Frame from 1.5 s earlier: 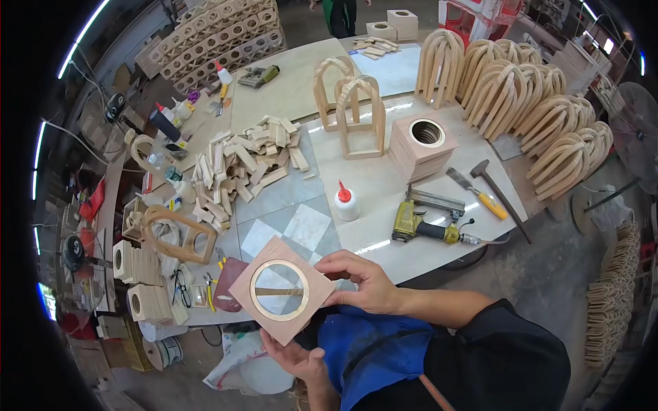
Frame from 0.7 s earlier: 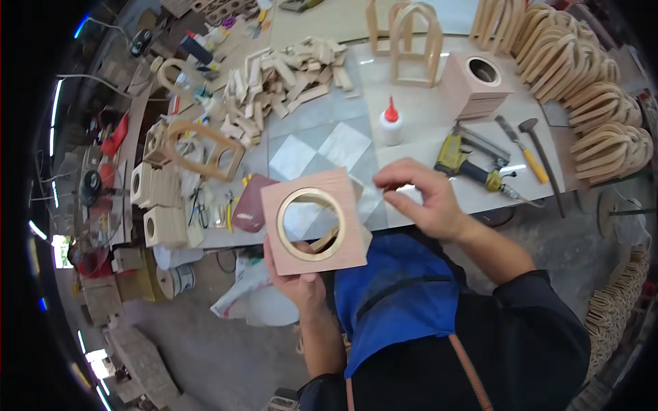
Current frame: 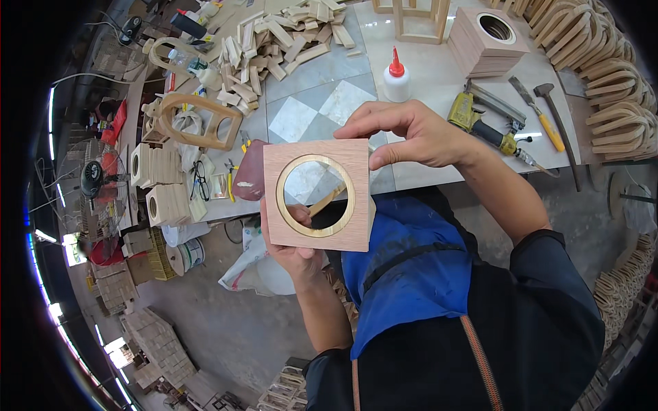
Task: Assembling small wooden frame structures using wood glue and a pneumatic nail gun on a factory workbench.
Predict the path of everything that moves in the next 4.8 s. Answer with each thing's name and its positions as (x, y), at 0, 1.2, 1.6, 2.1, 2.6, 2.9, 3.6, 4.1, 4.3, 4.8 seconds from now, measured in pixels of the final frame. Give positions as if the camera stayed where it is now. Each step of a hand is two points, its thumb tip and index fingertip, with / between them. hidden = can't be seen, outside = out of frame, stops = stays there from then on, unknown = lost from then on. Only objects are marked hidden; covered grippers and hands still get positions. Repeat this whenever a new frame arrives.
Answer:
arched wooden frame with square holed base plate: (319, 197) (321, 193) (324, 185) (318, 164) (311, 159) (305, 163) (306, 180) stops
left hand: (313, 250)/(263, 193) (322, 246)/(266, 196) (314, 244)/(278, 190) (280, 206)/(265, 186) (274, 238)/(284, 231) (312, 239)/(267, 209) (302, 243)/(259, 209) (302, 244)/(258, 209) (307, 242)/(262, 210) (301, 242)/(257, 212)
right hand: (369, 166)/(342, 140) (368, 159)/(344, 137) (373, 152)/(350, 133) (373, 159)/(351, 128) (368, 169)/(352, 128) (365, 186)/(352, 142) (381, 193)/(361, 157) (361, 228)/(353, 183) (360, 224)/(357, 181) (375, 217)/(369, 185)

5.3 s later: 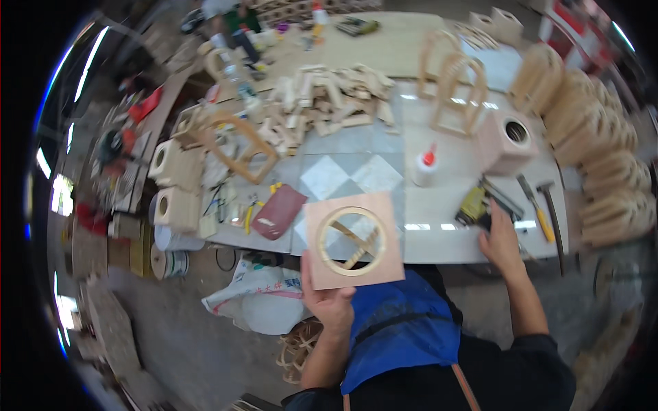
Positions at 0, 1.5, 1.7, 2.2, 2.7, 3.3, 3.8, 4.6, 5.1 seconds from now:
arched wooden frame with square holed base plate: (353, 240) (386, 236) (385, 238) (383, 238) (383, 238) (382, 238) (383, 236) (385, 237) (387, 240)
yellow-green pneumatic nail gun: (481, 206) (480, 258) (479, 255) (482, 254) (484, 255) (497, 251) (509, 248) (497, 254) (504, 238)
left hand: (356, 288)/(306, 253) (413, 286)/(375, 239) (414, 284)/(377, 238) (412, 284)/(376, 240) stops
right hand: (488, 233)/(492, 204) (491, 301)/(469, 285) (490, 295)/(465, 280) (493, 292)/(474, 272) (495, 289)/(471, 276) (510, 292)/(493, 279) (527, 289)/(511, 279) (513, 299)/(498, 284) (513, 284)/(503, 254)

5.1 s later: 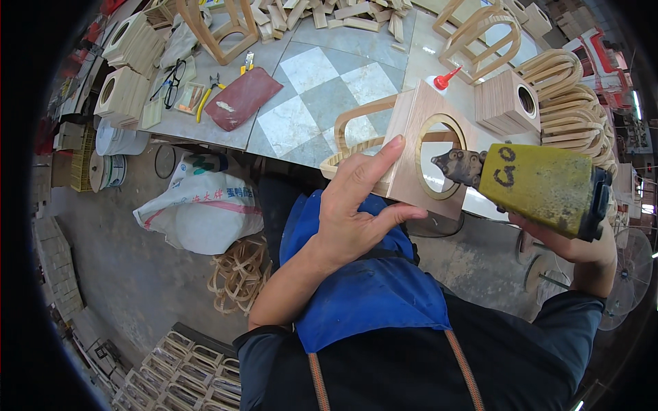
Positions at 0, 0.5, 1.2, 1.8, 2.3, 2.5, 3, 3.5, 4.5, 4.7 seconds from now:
arched wooden frame with square holed base plate: (405, 145) (402, 146) (400, 143) (401, 138) (399, 138) (401, 135) (389, 124) (395, 112) stops
yellow-green pneumatic nail gun: (529, 186) (508, 198) (503, 198) (524, 202) (522, 199) (516, 197) (523, 166) (509, 146) stops
left hand: (418, 215)/(401, 144) (419, 215)/(400, 143) (416, 217)/(396, 143) (417, 214)/(399, 139) (417, 211)/(404, 137) (416, 210)/(402, 137) (365, 146)/(325, 80) (403, 165)/(363, 109) (407, 175)/(387, 123) (410, 177)/(391, 124)
right hand: (524, 237)/(525, 202) (526, 247)/(524, 187) (514, 247)/(525, 219) (579, 196)/(534, 169) (529, 243)/(516, 206) (518, 247)/(515, 208) (516, 210)/(515, 174) (500, 197)/(499, 164) (499, 207)/(499, 149) (500, 209)/(497, 153)

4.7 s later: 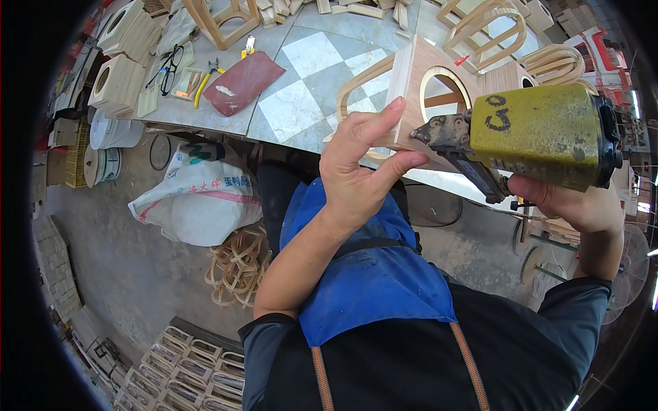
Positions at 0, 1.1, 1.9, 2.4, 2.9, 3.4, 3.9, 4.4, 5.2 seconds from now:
arched wooden frame with square holed base plate: (409, 100) (406, 104) (418, 106) (418, 108) (418, 106) (402, 101) (413, 102) (413, 105) (388, 112)
yellow-green pneumatic nail gun: (524, 137) (522, 138) (534, 147) (528, 151) (520, 153) (520, 139) (521, 146) (524, 154) (526, 185)
left hand: (422, 162)/(406, 106) (383, 130)/(343, 72) (426, 179)/(403, 106) (428, 180)/(412, 111) (427, 174)/(409, 106) (364, 104)/(307, 65) (427, 174)/(398, 107) (430, 176)/(405, 104) (431, 182)/(420, 120)
right hand: (514, 196)/(512, 140) (519, 190)/(515, 149) (522, 201)/(523, 151) (515, 209)/(514, 164) (509, 213)/(510, 175) (514, 196)/(510, 155) (512, 198)/(508, 154) (513, 208)/(512, 163) (517, 211)/(518, 188)

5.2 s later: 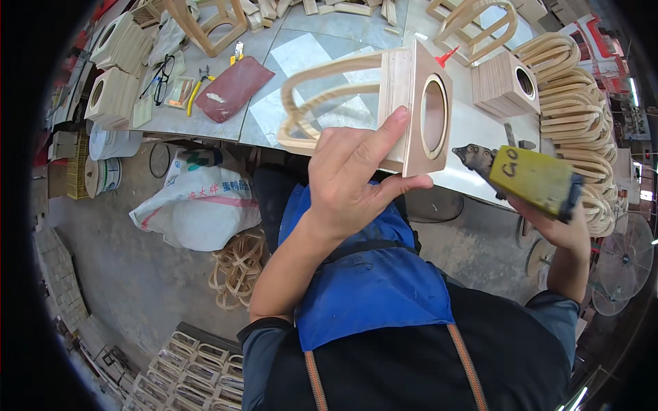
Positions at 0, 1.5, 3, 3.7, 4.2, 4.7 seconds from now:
arched wooden frame with square holed base plate: (372, 110) (355, 117) (352, 124) (352, 123) (353, 121) (356, 118)
yellow-green pneumatic nail gun: (522, 178) (465, 136) stops
dark metal hammer: hidden (529, 167) (458, 153) (450, 160) (455, 158) (451, 171)
left hand: (422, 179)/(404, 116) (395, 162)/(398, 133) (384, 159)/(392, 130) (384, 157)/(387, 136) (385, 157)/(390, 134) (387, 160)/(396, 129)
right hand: (515, 205)/(515, 181) (525, 181)/(531, 181) (473, 190)/(468, 156) (474, 187)/(462, 156) (473, 185)/(464, 155) (456, 207)/(458, 185)

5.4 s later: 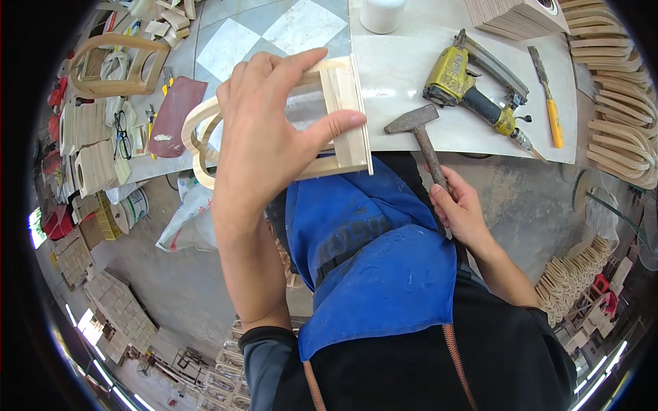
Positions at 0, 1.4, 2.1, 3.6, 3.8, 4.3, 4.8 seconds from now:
arched wooden frame with square holed base plate: (293, 121) (279, 108) (287, 139) (280, 127) (280, 128) (281, 127) (286, 130)
dark metal hammer: (427, 152) (447, 143) (430, 148) (431, 114) (445, 109) (454, 111) (447, 158)
left hand: (346, 122)/(321, 56) (342, 149)/(329, 101) (362, 205)/(341, 179) (360, 172)/(351, 119) (361, 173)/(350, 119) (358, 181)/(347, 124) (340, 116)/(322, 62)
right hand: (435, 189)/(428, 169) (451, 184)/(443, 162) (436, 193)/(428, 171) (463, 160)/(449, 114) (462, 160)/(453, 115) (464, 167)/(460, 123) (455, 199)/(450, 174)

